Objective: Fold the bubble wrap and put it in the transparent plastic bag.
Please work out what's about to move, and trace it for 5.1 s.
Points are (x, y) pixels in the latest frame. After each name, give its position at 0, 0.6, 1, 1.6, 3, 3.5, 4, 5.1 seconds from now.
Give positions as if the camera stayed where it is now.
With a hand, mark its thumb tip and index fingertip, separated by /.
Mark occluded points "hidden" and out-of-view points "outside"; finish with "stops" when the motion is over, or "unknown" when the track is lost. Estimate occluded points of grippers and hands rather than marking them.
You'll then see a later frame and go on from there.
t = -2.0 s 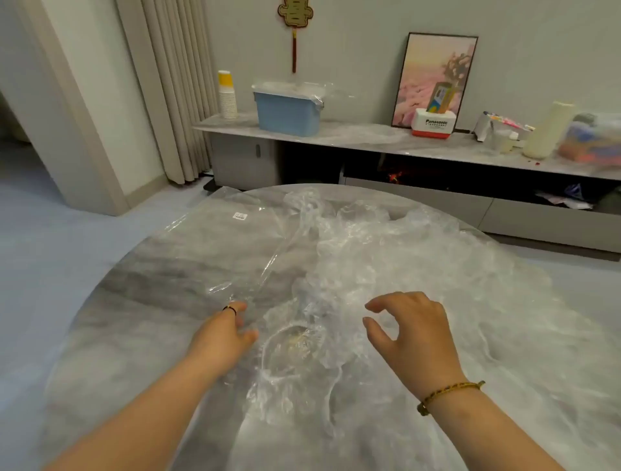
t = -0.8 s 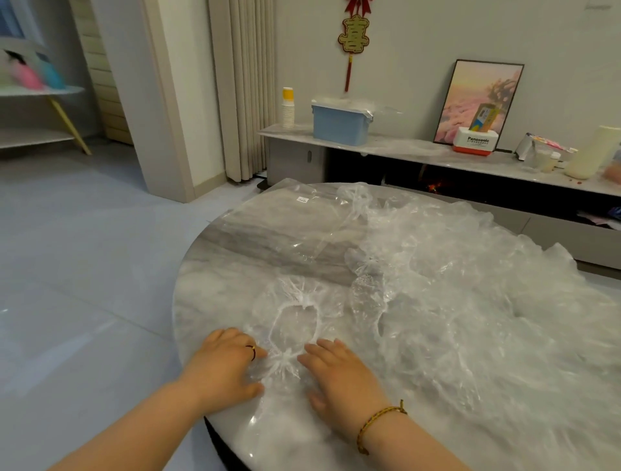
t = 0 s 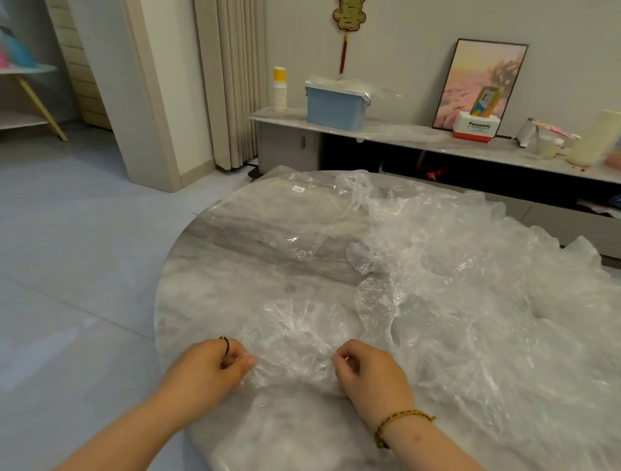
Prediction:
clear elastic plastic cover: (295, 345) (307, 351) (301, 347) (305, 349) (318, 369) (303, 359) (298, 368) (300, 415)
left hand: (253, 349)/(247, 363) (294, 384)/(289, 367) (304, 363)/(288, 379) (285, 438)/(292, 377) (294, 350)/(312, 294) (296, 355)/(288, 359) (306, 402)/(296, 326) (308, 390)/(293, 383)
right hand: (332, 347)/(333, 365) (333, 412)/(327, 352) (316, 367)/(310, 376) (333, 374)/(316, 336) (329, 355)/(335, 331) (326, 350)/(336, 310) (313, 362)/(309, 390) (331, 355)/(331, 324)

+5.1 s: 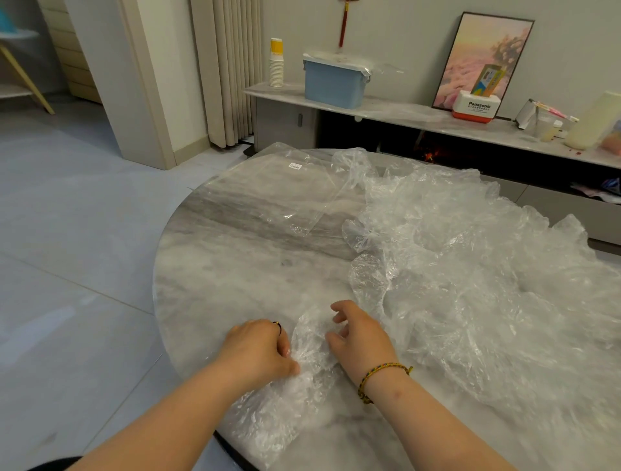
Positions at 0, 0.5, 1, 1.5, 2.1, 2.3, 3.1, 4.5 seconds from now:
clear elastic plastic cover: (296, 379) (302, 303) (303, 345) (296, 343) (307, 343) (308, 342) (302, 339) (323, 303)
left hand: (304, 354)/(289, 347) (296, 306)/(283, 287) (295, 375)/(315, 347) (296, 331)/(274, 320) (304, 359)/(305, 324) (303, 366)/(300, 340) (314, 328)/(291, 285) (244, 218)/(255, 186)
right hand: (326, 323)/(327, 295) (304, 311)/(309, 300) (299, 388)/(301, 352) (297, 330)/(315, 355) (318, 328)/(332, 298) (323, 369)/(323, 302) (302, 335)/(311, 298) (328, 300)/(342, 315)

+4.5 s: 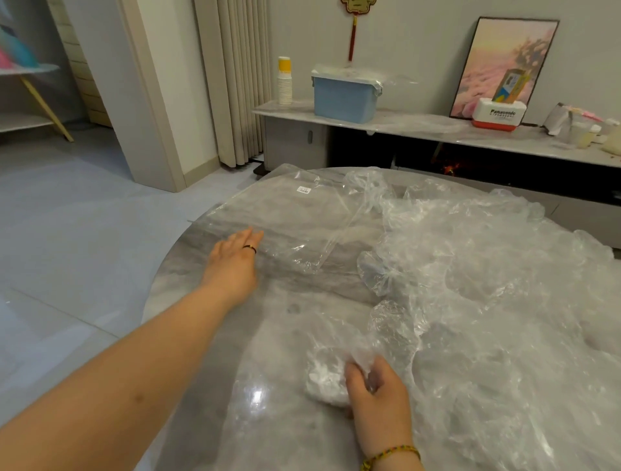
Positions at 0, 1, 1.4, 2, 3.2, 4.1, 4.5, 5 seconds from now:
clear elastic plastic cover: (338, 367) (353, 380) (285, 400) (289, 406) (226, 333) (255, 339) (235, 349) (228, 343)
transparent plastic bag with label: (299, 216) (264, 322) (235, 358) (245, 355) (204, 322) (220, 341) (225, 337) (214, 335)
left hand: (244, 257)/(257, 220) (273, 423)/(281, 393) (230, 434)/(251, 407) (176, 404)/(163, 339) (146, 384)/(146, 310) (152, 384)/(162, 309) (155, 380)/(164, 309) (162, 387)/(175, 311)
right hand: (344, 361)/(362, 386) (353, 387)/(346, 376) (290, 408)/(299, 426) (290, 412)/(295, 418) (228, 330)/(238, 317) (261, 383)/(235, 340) (255, 349)/(226, 324) (210, 369)/(211, 333)

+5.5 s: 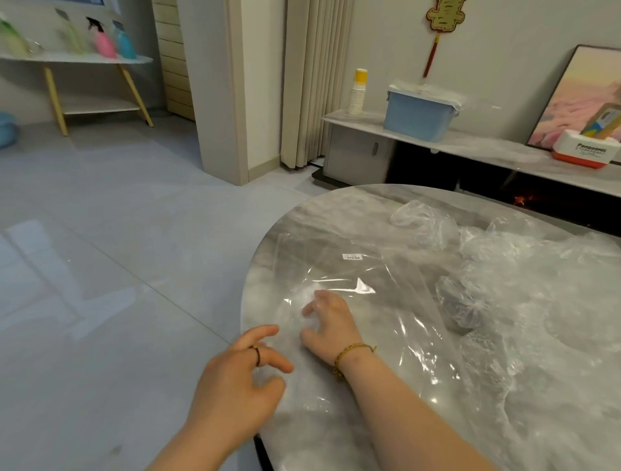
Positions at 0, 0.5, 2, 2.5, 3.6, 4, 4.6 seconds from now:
clear elastic plastic cover: (309, 301) (300, 283) (281, 232) (282, 225) (335, 240) stops
transparent plastic bag with label: (354, 320) (349, 315) (335, 293) (332, 282) (378, 290) stops
clear elastic plastic cover: hidden hidden hidden hidden (594, 444) outside outside
left hand: (282, 380)/(308, 375) (266, 310)/(273, 316) (270, 305)/(272, 313) (276, 287)/(276, 298) outside/(434, 372) outside outside
right hand: (295, 328)/(296, 312) (287, 315)/(289, 277) (281, 270)/(285, 235) (324, 321)/(319, 293) (582, 415)/(581, 418) outside outside

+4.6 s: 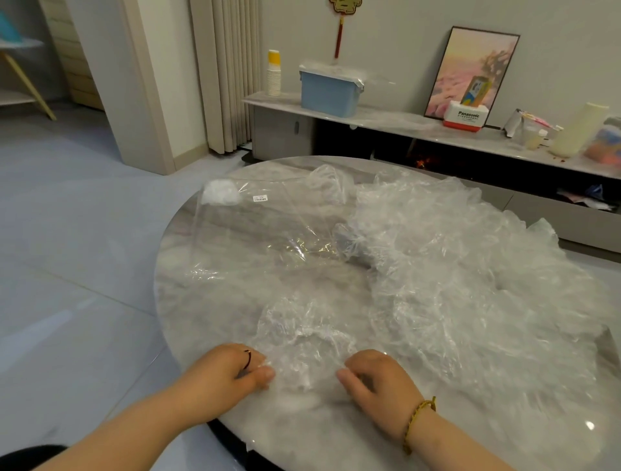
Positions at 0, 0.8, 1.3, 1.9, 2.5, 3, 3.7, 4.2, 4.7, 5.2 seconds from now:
clear elastic plastic cover: (306, 345) (295, 333) (290, 331) (306, 334) (307, 343) (316, 343) (318, 340) (310, 363) (313, 363) (324, 309)
left hand: (274, 373)/(257, 392) (283, 364)/(286, 339) (304, 360)/(289, 304) (280, 337)/(299, 330) (291, 312)/(294, 299) (318, 346)/(318, 312) (314, 346)/(320, 302) (313, 344)/(309, 308) (321, 349)/(312, 340) (314, 314)/(311, 289)
right hand: (329, 370)/(349, 386) (301, 340)/(299, 325) (303, 363)/(298, 357) (315, 375)/(304, 332) (330, 323)/(344, 340) (330, 331)/(323, 333) (316, 336)/(322, 302) (350, 327)/(333, 304) (337, 300)/(356, 266) (321, 311)/(337, 319)

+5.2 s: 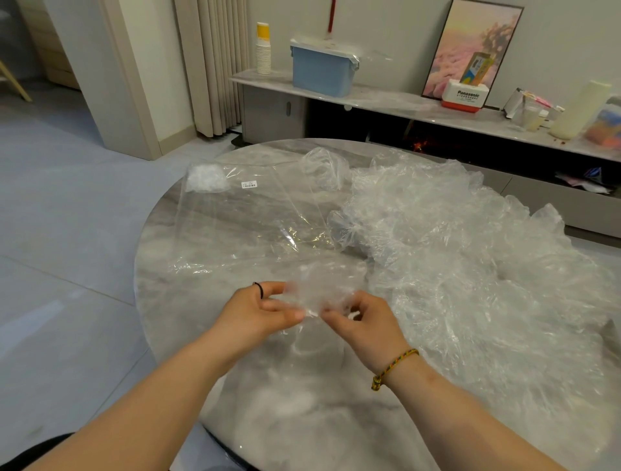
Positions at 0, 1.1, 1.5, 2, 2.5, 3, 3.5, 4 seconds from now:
clear elastic plastic cover: (318, 306) (312, 341) (321, 343) (316, 336) (316, 337) (314, 334) (320, 311) (292, 330)
left hand: (307, 311)/(304, 284) (292, 332)/(284, 345) (306, 327)/(313, 319) (308, 364)/(302, 349) (317, 318)/(304, 278) (303, 333)/(297, 327) (320, 329)/(307, 312) (268, 303)/(264, 296)
right hand: (315, 308)/(332, 317) (325, 328)/(331, 322) (334, 323)/(345, 276) (323, 328)/(319, 360) (318, 319)/(324, 290) (317, 325)/(329, 279) (317, 305)/(325, 299) (288, 311)/(290, 316)

